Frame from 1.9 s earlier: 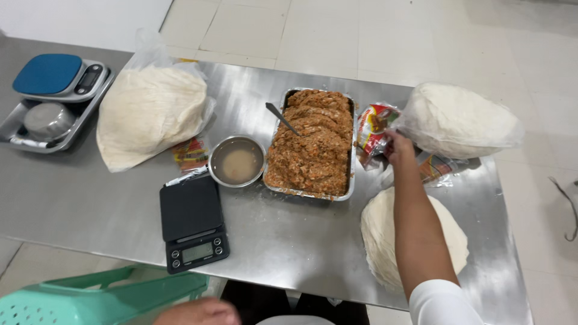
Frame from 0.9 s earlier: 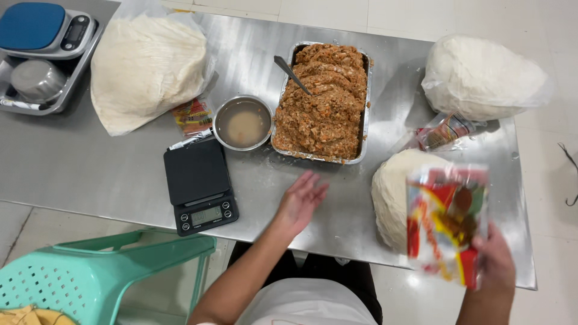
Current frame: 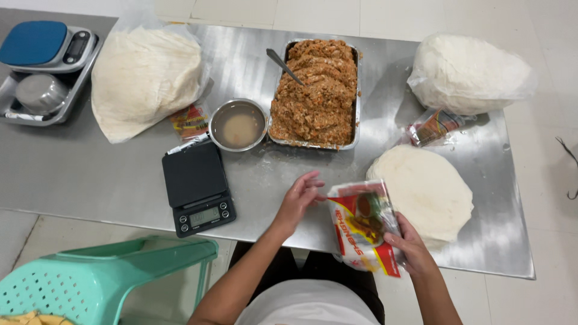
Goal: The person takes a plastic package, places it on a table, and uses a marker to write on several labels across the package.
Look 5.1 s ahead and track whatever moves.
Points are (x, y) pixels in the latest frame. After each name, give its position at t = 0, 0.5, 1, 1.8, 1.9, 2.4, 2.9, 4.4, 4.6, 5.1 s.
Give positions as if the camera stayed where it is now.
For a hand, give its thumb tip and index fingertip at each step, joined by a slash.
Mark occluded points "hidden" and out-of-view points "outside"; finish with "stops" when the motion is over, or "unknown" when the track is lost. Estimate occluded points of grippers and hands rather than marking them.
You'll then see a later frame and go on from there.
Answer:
stack of printed plastic pouches: (365, 227) (328, 210) (308, 235) (326, 256) (324, 252) (322, 256) (307, 236) (344, 230) (336, 244) (340, 264)
left hand: (316, 189)/(318, 174) (304, 208)/(309, 198) (282, 233)/(293, 228) (305, 249)/(310, 242) (300, 240)/(307, 234) (298, 242)/(309, 235) (288, 214)/(294, 214) (331, 209)/(335, 204) (319, 214)/(325, 212) (334, 225)/(339, 225)
right hand: (386, 236)/(383, 212) (351, 220)/(352, 197) (333, 238)/(326, 222) (346, 244)/(338, 232) (347, 238)/(339, 230) (342, 234)/(335, 230) (333, 245)/(331, 218) (364, 235)/(370, 212) (362, 250)/(359, 226) (386, 251)/(351, 237)

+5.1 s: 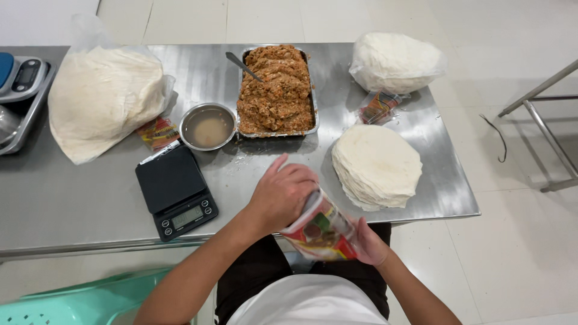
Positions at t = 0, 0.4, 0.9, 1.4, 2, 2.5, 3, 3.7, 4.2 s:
stack of printed plastic pouches: (322, 230) (333, 270) (346, 259) (402, 178) (381, 112) (363, 113) (374, 94) (245, 134) (287, 160)
left hand: (310, 189)/(314, 190) (340, 225)/(345, 225) (328, 227)/(335, 223) (398, 132)/(396, 132) (390, 61)/(384, 61) (365, 76)/(364, 80) (385, 38)/(378, 40) (247, 106)/(247, 103) (257, 144)/(259, 147)
right hand: (359, 214)/(328, 210) (351, 239)/(322, 238) (378, 237)/(317, 245) (413, 190)/(368, 186) (390, 113)/(381, 103) (371, 124)/(367, 102) (389, 116)/(373, 100) (371, 89)/(389, 69) (293, 180)/(290, 137)

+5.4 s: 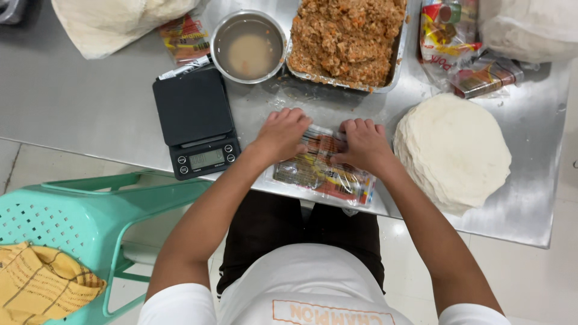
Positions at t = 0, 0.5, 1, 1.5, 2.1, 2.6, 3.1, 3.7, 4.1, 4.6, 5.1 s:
stack of printed plastic pouches: (325, 168) (324, 167) (319, 200) (245, 239) (268, 242) (343, 151) (341, 149) (347, 151) stops
white marker with black cap: (184, 70) (184, 70) (184, 70) (184, 70) (184, 70) (184, 70) (190, 64) (270, 168) (271, 182) (303, 141) (318, 141)
left hand: (307, 152)/(309, 127) (305, 149)/(310, 126) (293, 205)/(301, 194) (223, 239)/(232, 239) (243, 252)/(244, 242) (182, 61)/(186, 58) (184, 70)/(178, 69) (262, 165)/(262, 158) (302, 180)/(297, 196) (306, 127)/(315, 116) (318, 124)/(321, 128)
right hand: (330, 164)/(344, 131) (330, 162)/(339, 134) (343, 209)/(336, 201) (263, 236)/(245, 227) (298, 243)/(287, 246) (363, 145)/(360, 123) (360, 143)/(354, 107) (296, 185)/(293, 180) (298, 206)/(297, 217) (344, 169)/(339, 157) (351, 170)/(353, 159)

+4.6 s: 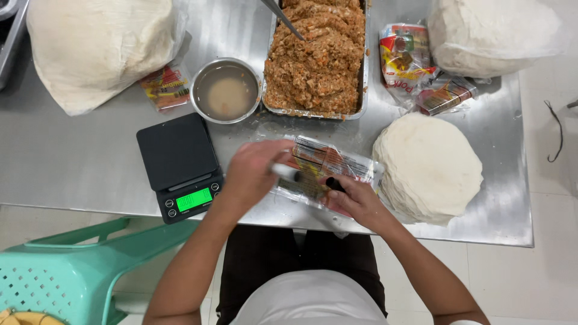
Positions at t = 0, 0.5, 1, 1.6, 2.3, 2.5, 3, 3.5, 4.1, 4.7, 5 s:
white marker with black cap: (285, 172) (300, 168) (299, 171) (264, 162) (265, 162) (267, 163) (263, 165) (262, 164) (262, 167) (308, 169) (310, 172)
left hand: (287, 157)/(294, 146) (299, 152)/(302, 156) (298, 156)/(302, 161) (291, 159)/(293, 149) (290, 163)/(283, 170) (291, 164)/(285, 170) (288, 166)/(282, 173) (289, 166)/(284, 173) (290, 174)/(284, 178) (329, 180)/(320, 182) (330, 180)/(319, 183)
right hand: (329, 193)/(322, 181) (335, 192)/(336, 181) (336, 189)/(343, 183) (329, 172)/(324, 157) (326, 177)/(323, 160) stops

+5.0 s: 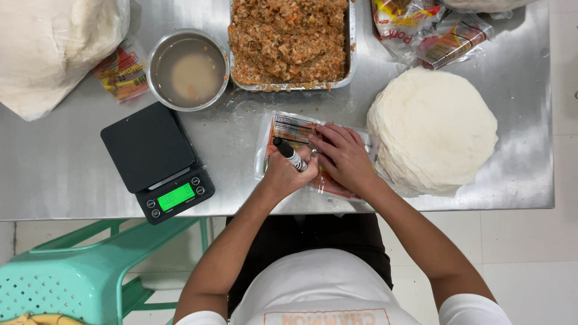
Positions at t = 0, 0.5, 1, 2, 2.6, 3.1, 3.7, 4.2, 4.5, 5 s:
single printed plastic pouch: hidden hidden hidden (318, 143) (319, 134) (320, 133) stops
white marker with black cap: (293, 156) (289, 152) (293, 153) (286, 170) (293, 160) (294, 156) (237, 141) (248, 144) stops
left hand: (318, 160)/(307, 164) (315, 160)/(306, 162) (319, 162)/(309, 164) (324, 178)/(312, 183) (322, 163)/(311, 167) (323, 165)/(313, 167) (277, 139)/(271, 149) (280, 144)/(274, 153) (280, 144)/(273, 153) (283, 150)/(274, 157)
right hand: (317, 156)/(308, 139) (315, 156)/(308, 138) (325, 154)/(318, 138) (348, 141)/(347, 144) (354, 139)/(351, 140) stops

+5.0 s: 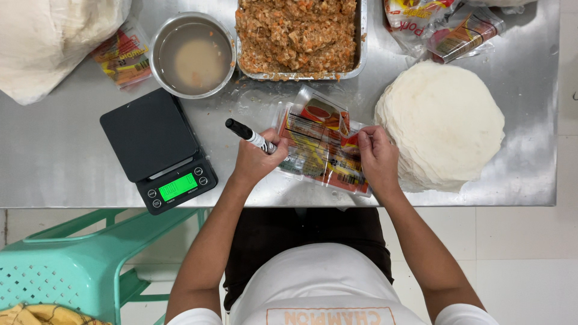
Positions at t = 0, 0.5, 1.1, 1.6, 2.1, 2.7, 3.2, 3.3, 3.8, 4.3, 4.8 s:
stack of printed plastic pouches: (323, 160) (323, 160) (323, 160) (323, 160) (323, 160) (323, 160) (333, 153) (331, 152) (323, 150) stops
single printed plastic pouch: (325, 121) (323, 124) (334, 145) (320, 138) (357, 93) (412, 24) (411, 15) (411, 17) (409, 39) stops
white marker with black cap: (256, 138) (258, 147) (236, 167) (294, 215) (287, 207) (251, 149) (249, 162) (248, 157) (288, 157) (314, 161) (309, 158)
left hand: (288, 142)/(279, 149) (287, 149)/(281, 156) (286, 169)/(277, 179) (330, 225)/(322, 226) (329, 217)/(315, 224) (300, 143)/(299, 138) (294, 134)/(292, 115) (290, 131)/(290, 117) (329, 156)/(320, 162) (340, 158)/(327, 168) (341, 159)/(329, 165)
right hand: (363, 132)/(359, 133) (359, 138)/(364, 136) (348, 180)/(351, 175) (352, 147)/(355, 144) unknown

